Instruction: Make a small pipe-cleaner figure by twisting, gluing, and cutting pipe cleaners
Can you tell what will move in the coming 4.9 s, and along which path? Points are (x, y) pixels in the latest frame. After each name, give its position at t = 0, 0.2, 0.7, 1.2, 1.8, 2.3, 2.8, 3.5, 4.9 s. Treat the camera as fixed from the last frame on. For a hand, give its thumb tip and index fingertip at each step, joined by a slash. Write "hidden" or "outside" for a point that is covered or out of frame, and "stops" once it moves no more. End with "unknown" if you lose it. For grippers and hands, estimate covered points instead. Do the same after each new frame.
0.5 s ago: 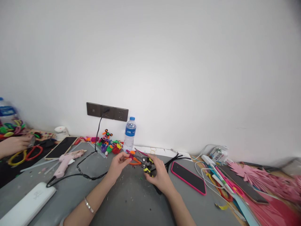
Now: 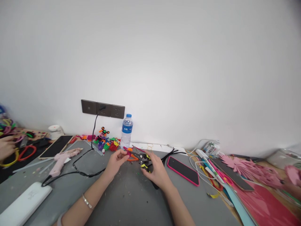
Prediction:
black and yellow pliers: (145, 162) (145, 163) (149, 168) (160, 187) (162, 202) (158, 205) (154, 202) stops
small magenta and orange pipe-cleaner figure: (128, 151) (128, 151) (132, 157) (139, 177) (140, 183) (140, 181) stops
left hand: (129, 156)/(126, 156) (131, 156)/(127, 156) (133, 158)/(131, 159) (139, 175)/(136, 176) (139, 189)/(137, 185) (140, 183)/(134, 185) stops
right hand: (145, 168)/(144, 152) (145, 170)/(146, 151) (150, 177)/(150, 157) (160, 195)/(164, 174) (162, 209)/(166, 186) (158, 213)/(160, 190) (156, 213)/(155, 191) stops

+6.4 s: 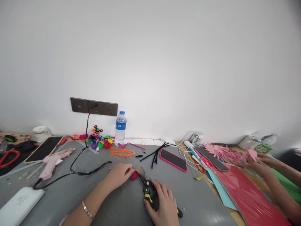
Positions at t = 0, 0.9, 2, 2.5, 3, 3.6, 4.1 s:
left hand: (134, 168)/(130, 176) (135, 169)/(129, 177) (135, 181)/(130, 178) stops

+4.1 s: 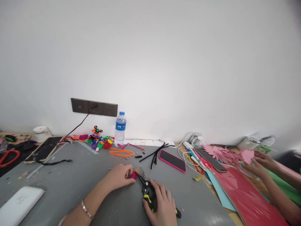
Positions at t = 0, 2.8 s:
right hand: (148, 198)/(149, 182) (159, 198)/(159, 183)

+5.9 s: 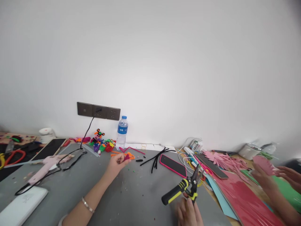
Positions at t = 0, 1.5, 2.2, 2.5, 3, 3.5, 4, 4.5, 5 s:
black and yellow pliers: (189, 185) (146, 146) stops
small magenta and orange pipe-cleaner figure: (127, 157) (125, 151) (126, 153) (126, 153) (127, 154) (127, 155) (128, 156) (128, 156) (123, 150)
left hand: (129, 160)/(119, 163) (127, 154)/(119, 158) (127, 157)/(120, 161) (126, 157)/(121, 158) (126, 157)/(125, 155) (126, 157)/(126, 157) (127, 158)/(127, 157) (127, 158)/(127, 157) (122, 152)/(121, 152)
right hand: (188, 197)/(183, 194) (141, 149)/(141, 148) (130, 151)/(128, 151) (130, 152)/(129, 152) (131, 153)/(129, 152) (131, 154)/(130, 153) (131, 155)/(130, 154) (131, 155)/(130, 154) (136, 150)/(133, 147)

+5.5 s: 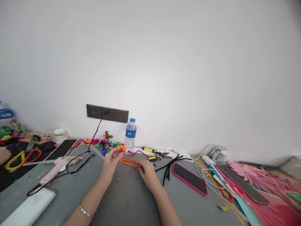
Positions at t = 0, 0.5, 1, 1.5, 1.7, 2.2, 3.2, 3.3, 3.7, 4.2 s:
small magenta and orange pipe-cleaner figure: (122, 149) (126, 154) (129, 159) (131, 161) (130, 159) (124, 153) (124, 153) (125, 154) (129, 157) (130, 160)
orange pipe cleaner: (131, 162) (136, 162) (139, 159) (144, 160) (139, 161) (135, 162) (134, 164) (135, 164) stops
left hand: (123, 152)/(121, 150) (127, 156)/(125, 153) (128, 156)/(130, 156) (131, 158)/(131, 158) (129, 156)/(129, 159) (124, 154)/(123, 153) (124, 154)/(122, 154) (125, 155)/(123, 155) (130, 159)/(127, 157) (130, 162)/(128, 159)
right hand: (141, 168)/(135, 163) (141, 164)/(138, 163) (143, 159)/(141, 161) (149, 156)/(146, 157) (145, 160)/(143, 161) (144, 168)/(139, 165) (147, 164)/(141, 161) (146, 164)/(142, 160) (143, 165)/(141, 161) (142, 165)/(144, 167)

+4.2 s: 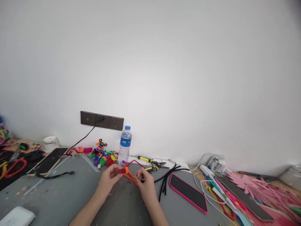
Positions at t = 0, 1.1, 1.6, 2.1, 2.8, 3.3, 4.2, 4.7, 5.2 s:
small magenta and orange pipe-cleaner figure: (124, 171) (129, 195) stops
orange pipe cleaner: (130, 176) (128, 174) (123, 168) (123, 168) (119, 170) (119, 171) (122, 174) (123, 177) (124, 177)
left hand: (124, 173)/(121, 170) (121, 178)/(124, 171) (119, 166)/(115, 159) (118, 166)/(118, 161) (119, 167)/(122, 164) (116, 166)/(120, 165) (121, 167)/(123, 166) (123, 169)/(127, 167) (123, 170)/(127, 168)
right hand: (136, 177)/(139, 180) (140, 182)/(135, 180) (138, 176)/(134, 176) (135, 178)/(131, 176) (132, 179)/(129, 177) (134, 175)/(132, 174) (132, 173)/(132, 178) stops

